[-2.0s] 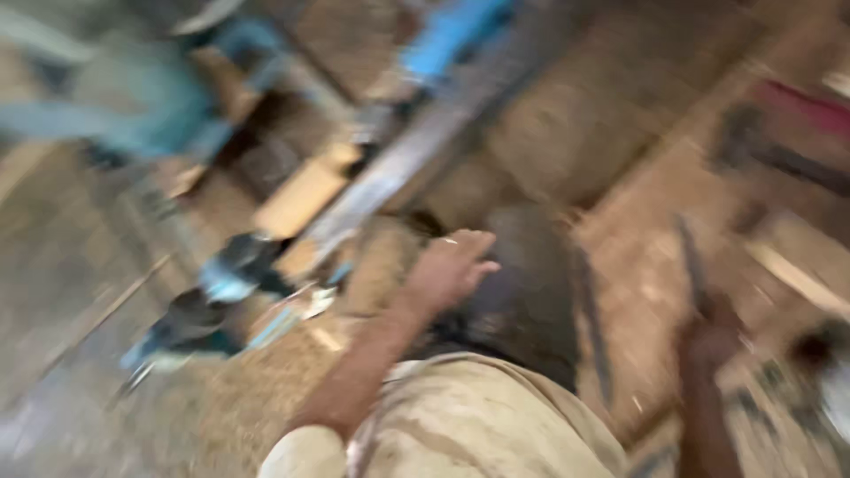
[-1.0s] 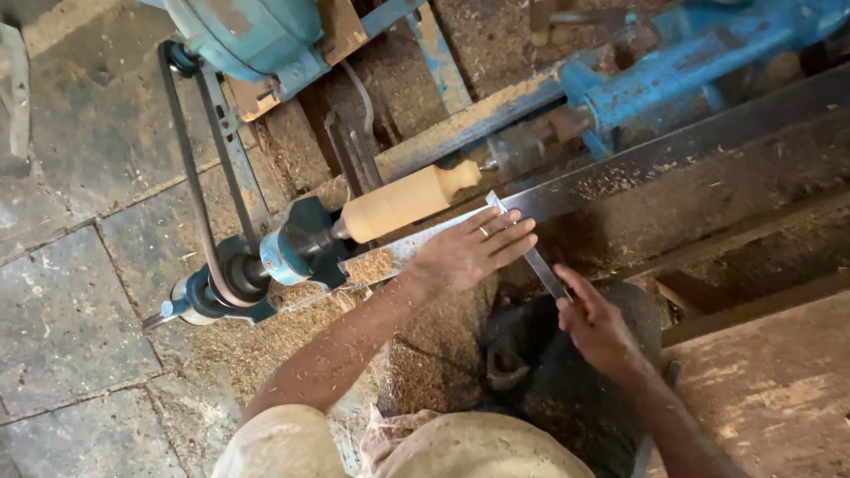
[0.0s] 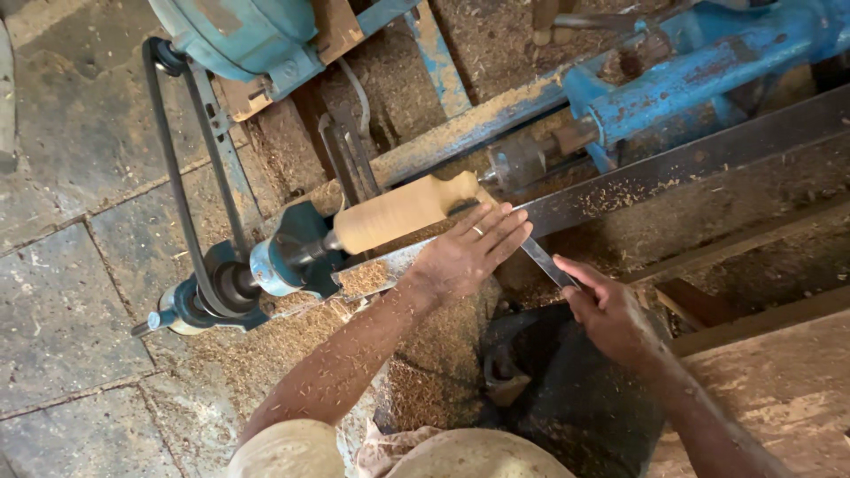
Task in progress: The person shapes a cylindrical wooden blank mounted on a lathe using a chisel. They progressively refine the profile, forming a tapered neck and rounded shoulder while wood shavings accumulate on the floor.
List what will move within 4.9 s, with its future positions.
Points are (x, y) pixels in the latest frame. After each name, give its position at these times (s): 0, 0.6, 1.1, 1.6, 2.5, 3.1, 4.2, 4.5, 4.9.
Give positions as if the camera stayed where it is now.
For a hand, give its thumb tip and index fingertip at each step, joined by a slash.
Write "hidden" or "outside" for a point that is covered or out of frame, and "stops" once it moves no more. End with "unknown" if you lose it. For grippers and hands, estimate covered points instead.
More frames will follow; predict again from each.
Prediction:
short flat steel chisel: (538, 254) (538, 252) (537, 249) (535, 247) (536, 245) (533, 250) (501, 276) stops
left hand: (485, 261)/(526, 224) (488, 258)/(526, 220) (490, 258)/(525, 219) (487, 262)/(523, 220) (488, 261)/(521, 220) (495, 256)/(519, 218) (485, 267)/(503, 234) (484, 266)/(501, 232) (482, 263)/(499, 229)
right hand: (564, 293)/(555, 257) (570, 288)/(559, 256) (569, 284)/(559, 256) (566, 280)/(555, 251) (567, 282)/(558, 251) (565, 295)/(559, 259) (506, 315)/(516, 281) stops

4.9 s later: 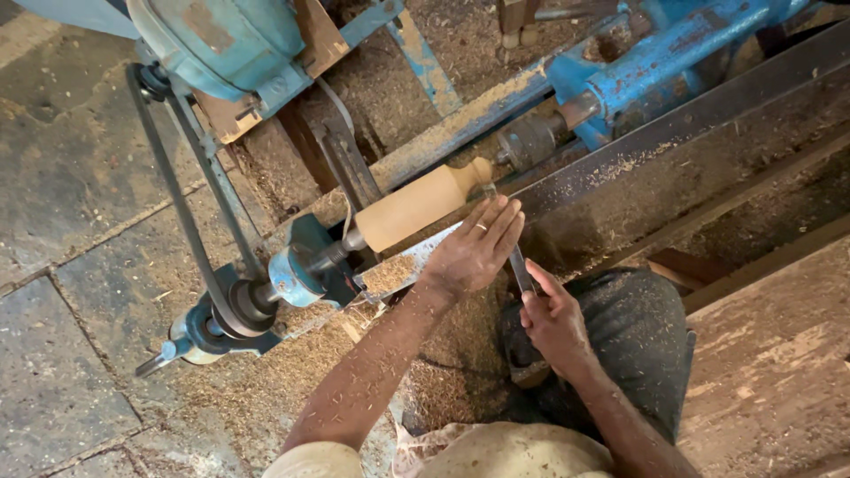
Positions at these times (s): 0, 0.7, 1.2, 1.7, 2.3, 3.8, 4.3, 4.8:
short flat steel chisel: (515, 258) (513, 257) (517, 255) (518, 255) (520, 253) (536, 254) (532, 228) (531, 218)
left hand: (503, 248)/(516, 212) (501, 245)/(518, 207) (500, 247)/(519, 215) (499, 244)/(520, 212) (502, 240)/(522, 210) (489, 271)/(518, 241) (499, 238)/(525, 204) (497, 237)/(527, 198)
right hand: (523, 297)/(525, 265) (522, 294)/(522, 262) (522, 286)/(522, 257) (523, 286)/(522, 257) (523, 284)/(522, 254) (533, 289)/(526, 268) (552, 266)/(545, 235) (558, 262)/(548, 230)

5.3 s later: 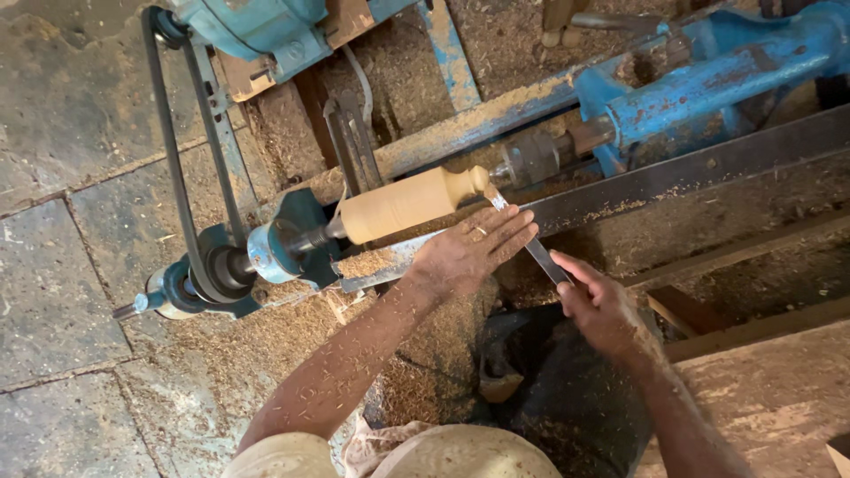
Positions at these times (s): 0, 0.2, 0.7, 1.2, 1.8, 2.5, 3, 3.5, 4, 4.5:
short flat steel chisel: (537, 250) (539, 249) (509, 280) (507, 279) (504, 279) (720, 449) stops
long dark steel chisel: (669, 427) (669, 427) (669, 427) (669, 427) (669, 427) (640, 429) (707, 416) (507, 307) (509, 299) (509, 296)
left hand: (488, 265)/(535, 226) (491, 275)/(534, 224) (483, 278)/(511, 252) (486, 275)/(510, 244) (482, 271)/(507, 242) (697, 476)/(698, 434) (430, 350)/(432, 325) (472, 273)/(504, 254) (472, 264)/(493, 244) (471, 268)/(491, 242)
right hand: (563, 292)/(555, 256) (562, 289)/(553, 252) (515, 320)/(521, 285) (510, 316)/(520, 282) (504, 309)/(512, 275) (628, 450)/(655, 443) (663, 423)/(681, 407) (528, 353)/(526, 323) (536, 353)/(537, 313) (533, 350)/(534, 312)

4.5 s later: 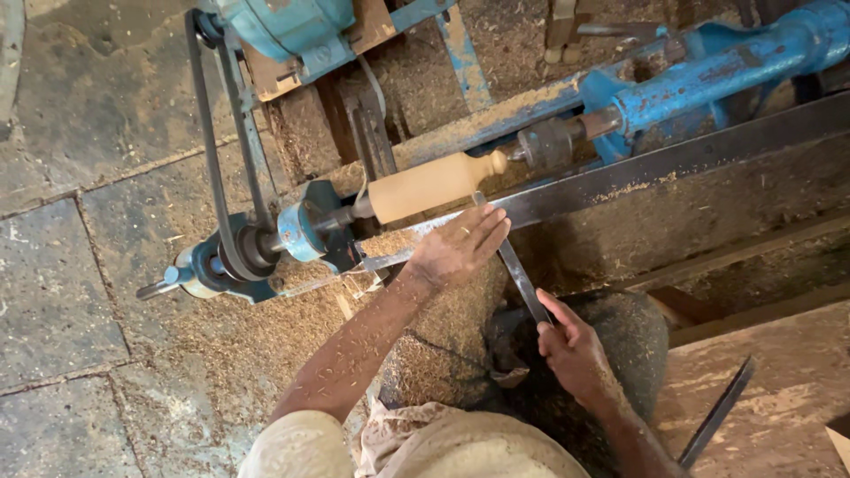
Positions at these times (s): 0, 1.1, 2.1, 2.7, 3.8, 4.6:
long dark steel chisel: (518, 274) (517, 274) (511, 272) (505, 270) (497, 267) (509, 262)
right hand: (539, 329)/(539, 295) (533, 324)/(532, 288) (522, 319)/(524, 285) (513, 318)/(517, 285) (496, 318)/(508, 289) (521, 317)/(525, 281)

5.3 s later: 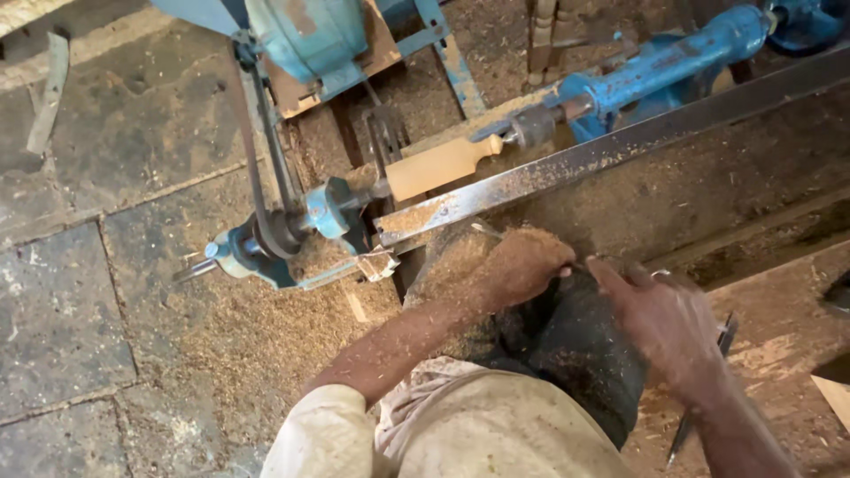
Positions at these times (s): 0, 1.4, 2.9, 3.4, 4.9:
long dark steel chisel: (578, 267) (497, 266) (518, 232) (505, 239) (498, 242)
left hand: (562, 277)/(559, 265) (449, 248)/(469, 221) (477, 213)/(490, 187) (475, 211)/(489, 183) (473, 208)/(491, 183)
right hand: (612, 302)/(591, 257) (515, 318)/(512, 306) (542, 274)/(538, 247) (520, 284)/(520, 260) (508, 284)/(511, 259)

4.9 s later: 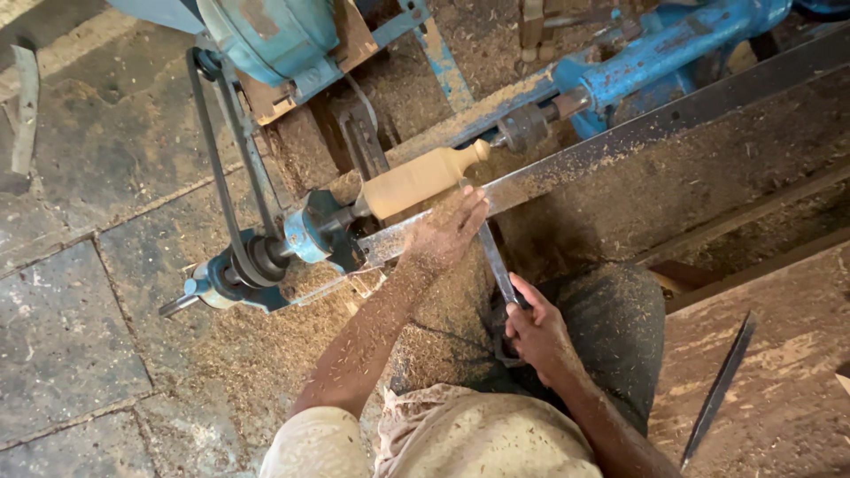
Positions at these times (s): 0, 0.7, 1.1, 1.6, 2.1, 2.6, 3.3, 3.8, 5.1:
long dark steel chisel: (495, 263) (513, 253) (500, 257) (507, 256) (498, 264) (519, 278) (491, 281) (487, 285) (496, 263)
left hand: (465, 228)/(483, 201) (464, 230)/(483, 197) (464, 228)/(482, 196) (465, 234)/(480, 202) (463, 236)/(476, 204) (509, 278)/(518, 264) (453, 246)/(473, 222) (449, 245)/(463, 216) (455, 236)/(469, 204)
right hand: (508, 308)/(510, 278) (539, 296)/(534, 264) (518, 304)/(516, 274) (528, 304)/(526, 272) (516, 309)/(516, 277) (549, 314)/(542, 280) (514, 328)/(514, 305) (509, 330)/(510, 300) (521, 309)/(519, 277)

